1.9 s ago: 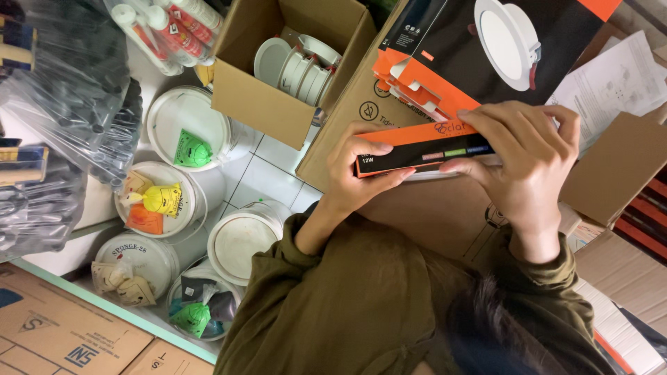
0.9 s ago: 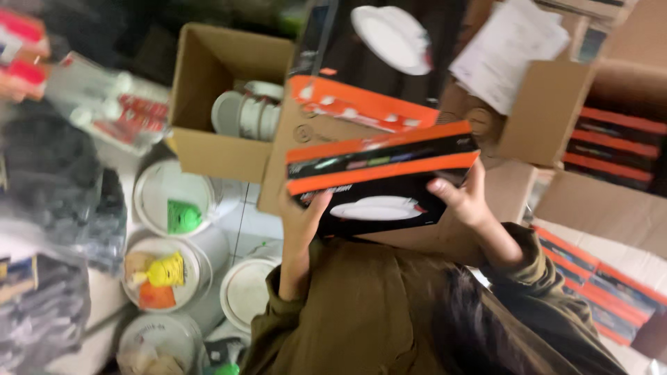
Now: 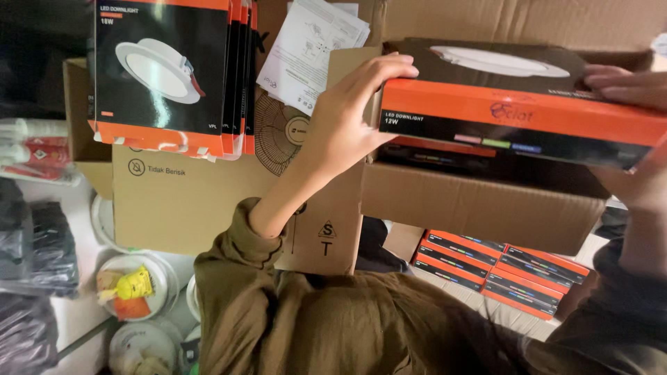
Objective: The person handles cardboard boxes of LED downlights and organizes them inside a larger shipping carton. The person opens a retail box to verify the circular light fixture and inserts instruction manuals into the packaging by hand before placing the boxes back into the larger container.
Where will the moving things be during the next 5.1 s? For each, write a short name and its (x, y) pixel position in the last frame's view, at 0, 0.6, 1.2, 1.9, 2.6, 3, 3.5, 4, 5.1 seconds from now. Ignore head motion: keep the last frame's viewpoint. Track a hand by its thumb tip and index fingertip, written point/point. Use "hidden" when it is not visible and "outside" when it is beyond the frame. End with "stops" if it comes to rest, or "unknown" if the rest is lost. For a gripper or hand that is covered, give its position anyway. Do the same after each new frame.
black and orange 12W downlight box: (516, 106) (541, 118) (528, 117) (465, 96) (462, 88) (453, 89) (454, 93) (439, 73) (439, 73)
left hand: (405, 129)/(410, 72) (435, 168)/(410, 119) (433, 179)/(421, 130) (439, 172)/(427, 156) (441, 151)/(439, 75) (440, 158)/(424, 82) (441, 165)/(422, 96) (448, 166)/(420, 103) (256, 277)/(263, 241)
right hand: (561, 133)/(595, 87) (583, 144)/(613, 122) (571, 152)/(603, 121) (502, 119)/(542, 97) (528, 103)/(557, 100) (506, 106)/(526, 114) (520, 115)/(495, 104) (460, 141)/(486, 91) (332, 261)/(304, 226)

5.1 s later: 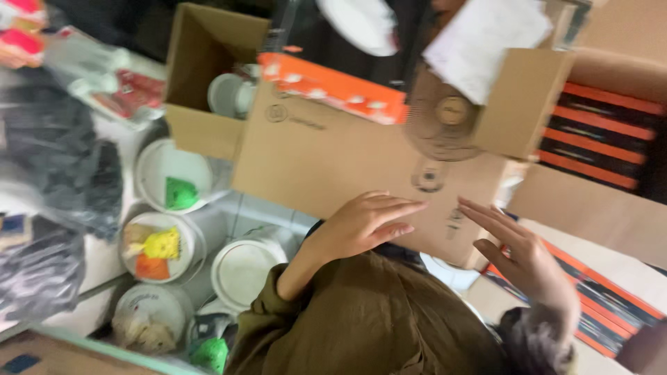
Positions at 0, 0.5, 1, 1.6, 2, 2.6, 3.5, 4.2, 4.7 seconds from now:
round white LED downlight: (224, 95) (224, 95) (224, 95) (234, 75) (209, 58) (165, 30) (314, 193) (369, 188) (314, 184)
black and orange 18W downlight box: (349, 42) (349, 42) (349, 42) (349, 42) (349, 42) (349, 42) (349, 42) (349, 42) (328, 44)
left hand: (410, 232)/(425, 202) (276, 211)/(284, 198) (187, 96)/(193, 91) (234, 79)/(220, 71) (215, 57)/(211, 52) (155, 48)/(167, 40) (286, 202)/(287, 204) (351, 182)/(340, 180) (263, 26)/(240, 6)
right hand: (476, 244)/(466, 203) (287, 208)/(270, 187) (209, 112)/(204, 98) (191, 81)/(210, 72) (227, 84)/(241, 80) (186, 56)/(210, 29) (368, 193)/(380, 169) (428, 186)/(442, 173) (388, 65)/(395, 56)

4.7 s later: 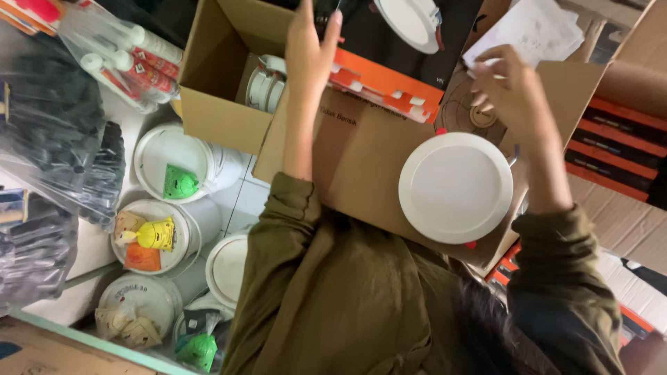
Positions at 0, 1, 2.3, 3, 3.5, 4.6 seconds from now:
black and orange 18W downlight box: (394, 42) (347, 88) (362, 132) (403, 118) (441, 150) (397, 80)
left hand: (337, 17)/outside (304, 124)/(254, 80) (304, 143)/(300, 134) (311, 141)/(312, 104) (319, 175)/(315, 129) (334, 147)/(314, 124)
right hand: (475, 66)/(479, 58) (409, 191)/(407, 164) (438, 131)/(442, 115) (464, 132)/(493, 96) (464, 148)/(527, 100) (482, 138)/(499, 98)

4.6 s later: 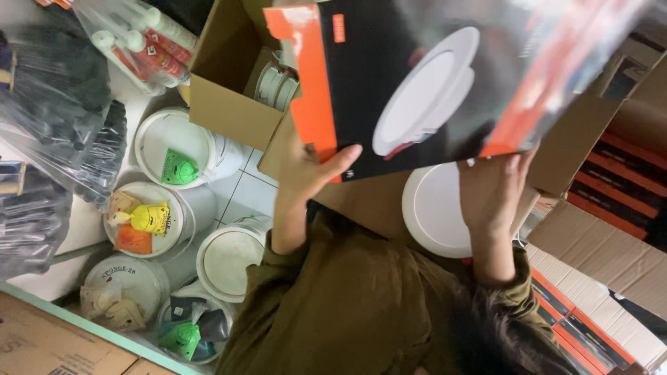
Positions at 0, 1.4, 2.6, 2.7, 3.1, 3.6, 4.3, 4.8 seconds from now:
black and orange 18W downlight box: (432, 89) (420, 165) (432, 195) (434, 192) (442, 188) (429, 186) (427, 188) (424, 192)
left hand: (358, 150)/(339, 124) (339, 157)/(327, 131) (368, 219)/(333, 171) (361, 207)/(348, 157) (362, 225)/(367, 182) (348, 220)/(349, 195) (357, 248)/(343, 205) (335, 221)/(345, 225)
right hand: (513, 159)/(532, 119) (461, 191)/(469, 184) (470, 189)/(463, 146) (473, 183)/(464, 143) (492, 195)/(524, 169) (509, 257)/(517, 235) (478, 228)/(528, 181) (555, 231)/(523, 212)

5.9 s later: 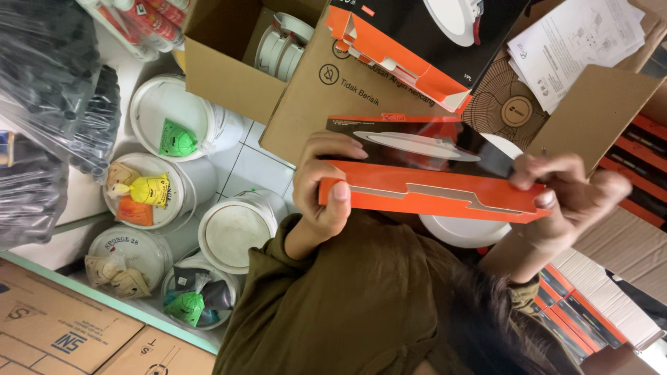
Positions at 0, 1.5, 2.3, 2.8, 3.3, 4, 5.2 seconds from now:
left hand: (345, 181)/(342, 173) (377, 178)/(356, 173) (372, 163)/(347, 157) (379, 159)/(371, 144) (359, 156)/(359, 136) (333, 152)/(355, 123) (345, 175)/(326, 124)
right hand: (546, 195)/(590, 173) (506, 191)/(516, 178) (496, 173)/(533, 190) (496, 166)/(528, 185) (469, 213)/(510, 171) (470, 216)/(533, 158) (472, 217)/(528, 159)

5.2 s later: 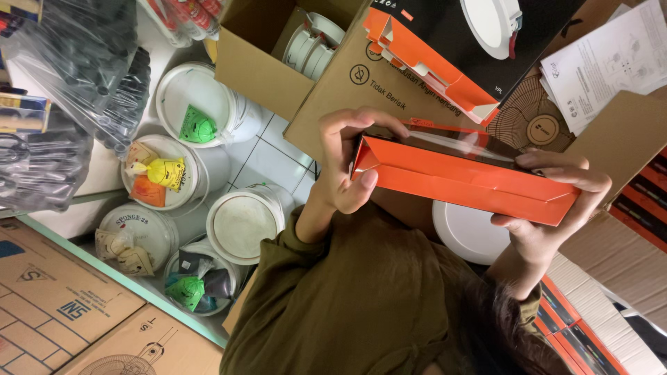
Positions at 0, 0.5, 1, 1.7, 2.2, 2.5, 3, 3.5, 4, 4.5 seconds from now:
black and orange 18W downlight box: (461, 170) (458, 169) (464, 170) (463, 104) (443, 73) (429, 102) (476, 180) (451, 182) (462, 186) (475, 176)
left hand: (377, 170)/(365, 118) (375, 165)/(359, 116) (398, 181)/(372, 116) (344, 199)/(266, 113) (360, 113)/(319, 80) (367, 145)/(320, 92) (385, 175)/(390, 134) (378, 158)/(373, 118) (396, 182)/(403, 127) (389, 202)/(395, 115)
right hand: (495, 226)/(558, 174) (557, 212)/(550, 176) (514, 228)/(551, 178) (539, 208)/(588, 151) (431, 181)/(446, 143) (424, 196)/(439, 168) (577, 222)/(617, 204) (465, 248)/(472, 241) (466, 240)/(476, 188) (487, 203)/(483, 184)

